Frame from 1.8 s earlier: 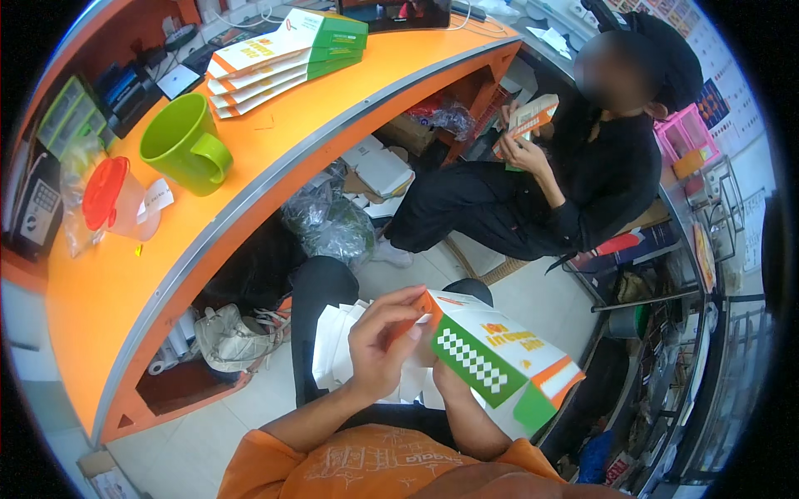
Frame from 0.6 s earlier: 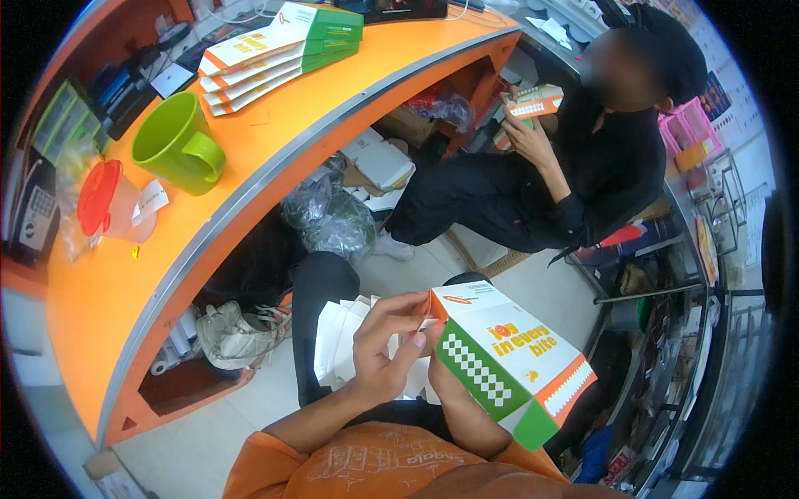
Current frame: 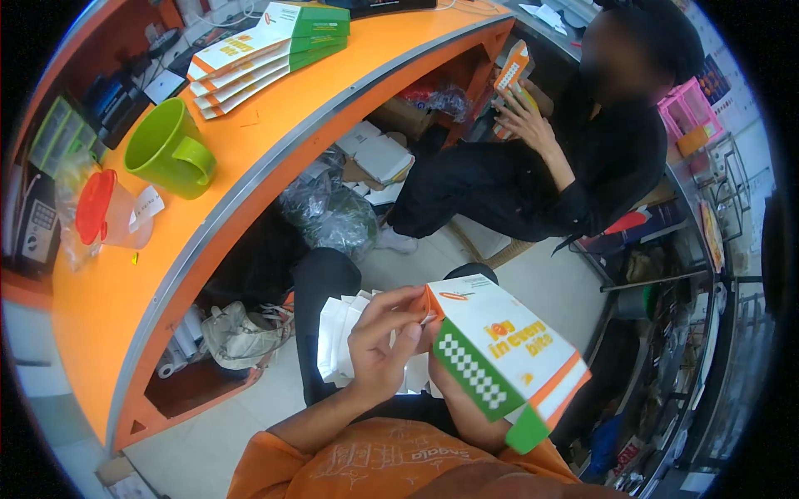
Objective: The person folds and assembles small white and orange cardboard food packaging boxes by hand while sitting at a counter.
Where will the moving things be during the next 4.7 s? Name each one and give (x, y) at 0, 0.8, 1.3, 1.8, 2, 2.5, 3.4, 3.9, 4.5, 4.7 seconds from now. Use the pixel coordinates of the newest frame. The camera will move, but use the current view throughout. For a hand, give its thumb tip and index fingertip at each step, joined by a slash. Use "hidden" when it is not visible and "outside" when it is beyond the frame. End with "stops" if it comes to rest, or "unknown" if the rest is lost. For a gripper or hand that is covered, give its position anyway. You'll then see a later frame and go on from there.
white, orange and green cardboard food box: (506, 353) (504, 339) (483, 320) (491, 329) (481, 333) (358, 260) (331, 262) (356, 298) (378, 301) (388, 302)
left hand: (417, 329)/(428, 317) (411, 311)/(419, 306) (430, 319)/(427, 312) (448, 347)/(454, 326) (448, 347)/(448, 340) (325, 256)/(333, 257) (303, 266)/(320, 254) (331, 289)/(345, 279) (327, 286)/(353, 270) (349, 268)/(367, 281)
right hand: (427, 330)/(429, 304) (433, 329)/(443, 297) (443, 327)/(455, 290) (469, 327)/(444, 285) (482, 319)/(446, 289) (573, 238)/(566, 228) (508, 169)/(538, 141) (387, 319)/(381, 305) (420, 297)/(399, 305) (440, 308)/(414, 308)

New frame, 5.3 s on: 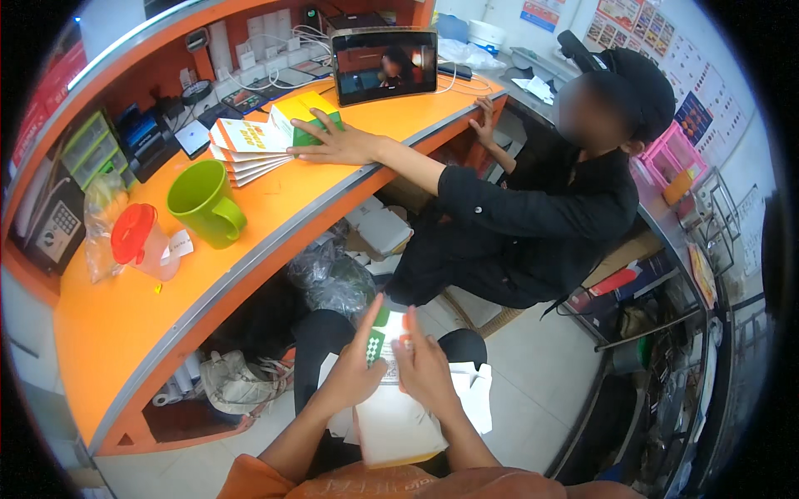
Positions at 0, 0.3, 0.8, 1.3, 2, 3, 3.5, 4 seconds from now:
white, orange and green cardboard food box: (395, 393) (390, 401) (395, 383) (394, 392) (394, 390) (385, 406) (381, 388) (403, 393)
left hand: (379, 361)/(377, 301) (379, 376)/(385, 319) (397, 363)/(379, 319) (376, 352)/(382, 344) (404, 366)/(403, 354) (372, 360)/(371, 369) (377, 351)/(375, 339) (396, 376)/(388, 322)
right hand: (401, 346)/(429, 307) (394, 363)/(412, 327) (424, 354)/(422, 320) (412, 366)/(412, 361) (416, 369)/(420, 361) (385, 386)/(378, 379) (400, 361)/(388, 369) (430, 338)/(443, 326)

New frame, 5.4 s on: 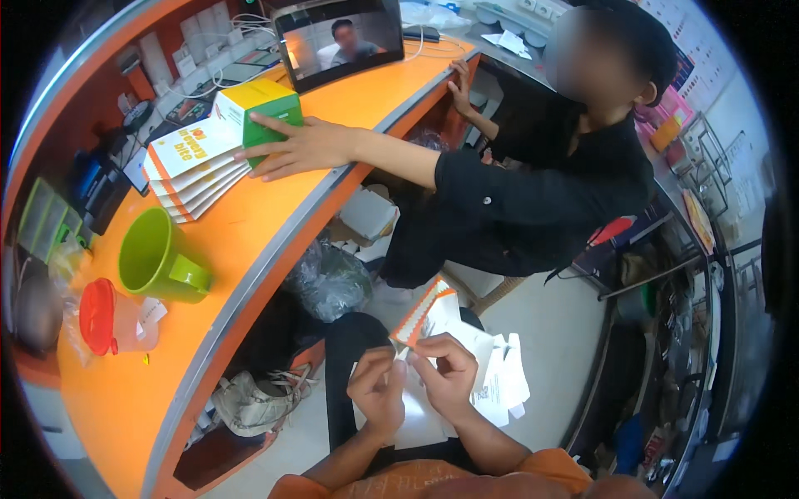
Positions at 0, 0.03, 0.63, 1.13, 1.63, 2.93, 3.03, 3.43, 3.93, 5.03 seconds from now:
white, orange and green cardboard food box: (427, 349) (428, 350) (425, 372) (416, 392) (394, 415) (391, 432) (388, 429) (422, 382) (419, 378) (474, 327)
left hand: (403, 362)/(402, 362) (403, 363)/(401, 363) (398, 368)/(396, 371) (432, 397)/(430, 342) (371, 371)/(375, 365) (375, 381)/(360, 402) (376, 380)/(364, 391) (383, 396)/(377, 376) (396, 397)/(377, 368) (403, 361)/(404, 351)
right hand: (412, 360)/(415, 353) (411, 358)/(414, 351) (409, 373)/(410, 363) (418, 393)/(403, 377) (441, 397)/(401, 385) (403, 412)/(402, 420) (407, 408)/(406, 412) (456, 381)/(441, 366) (399, 412)/(389, 386) (441, 361)/(449, 340)

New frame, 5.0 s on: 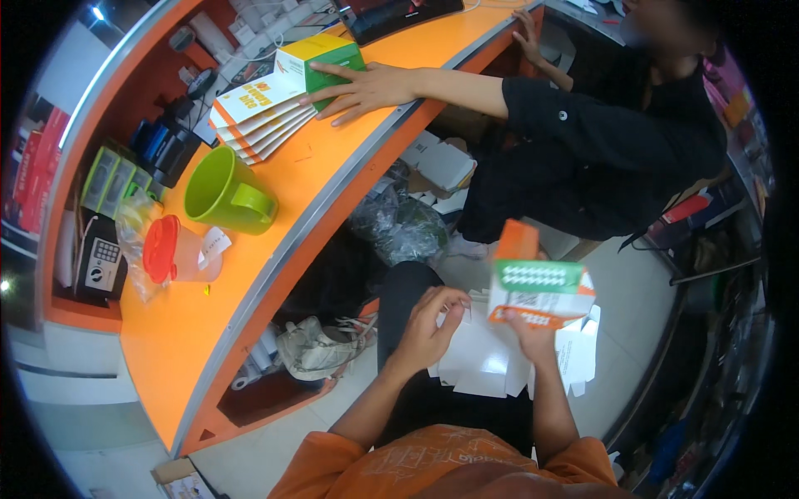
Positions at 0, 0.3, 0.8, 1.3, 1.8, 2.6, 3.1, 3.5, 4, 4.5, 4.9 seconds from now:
white, orange and green cardboard food box: (539, 282) (559, 268) (559, 268) (536, 273) (605, 261) (611, 321) (580, 310) (556, 288) (479, 272) stops
stack of flat white box blanks: (509, 349) (509, 349) (510, 348) (488, 355) (490, 354) (508, 356) (478, 363) (473, 360) (473, 353) stops
left hand: (462, 307)/(465, 298) (450, 296)/(439, 269) (456, 309)/(457, 294) (436, 322)/(439, 298) (442, 323)/(444, 297) (472, 315)/(470, 296) (429, 331)/(421, 307) (420, 324)/(408, 314) (417, 317)/(413, 311) (400, 302)/(400, 308) (401, 299)/(400, 308)
right hand: (502, 314)/(513, 294) (548, 287)/(546, 278) (546, 288)/(546, 278) (525, 292)/(527, 280) (584, 280)/(585, 273) (611, 333)/(595, 320) (578, 328)/(571, 318) (534, 311)/(538, 300) (476, 299)/(496, 268) (475, 302)/(493, 273) (477, 302)/(494, 274)

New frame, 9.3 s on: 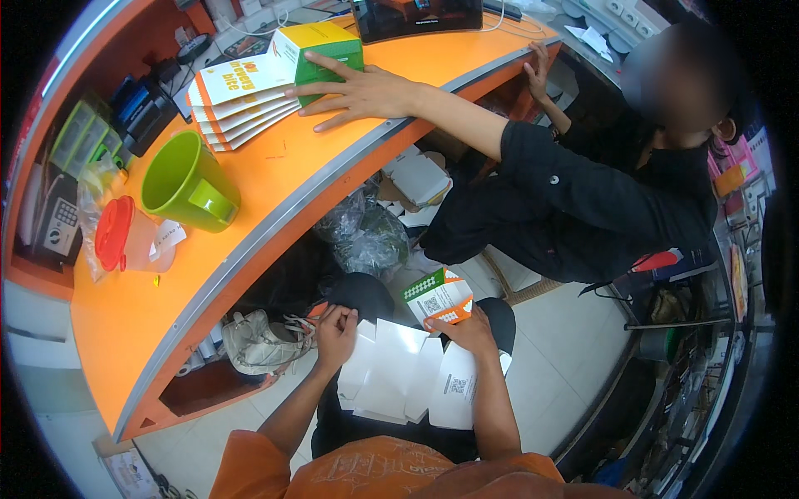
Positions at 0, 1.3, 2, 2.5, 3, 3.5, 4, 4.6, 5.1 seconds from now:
white, orange and green cardboard food box: (434, 297) (435, 297) (435, 296) (436, 297) (436, 296) (436, 296) (452, 290) (477, 125) (306, 15)
left hand: (354, 312)/(351, 320) (354, 311)/(349, 319) (355, 311)/(350, 319) (353, 311)/(350, 319) (353, 311)/(350, 319) (354, 311)/(350, 319) (364, 296)/(358, 302) (382, 282)/(377, 278) (382, 281)/(378, 279)

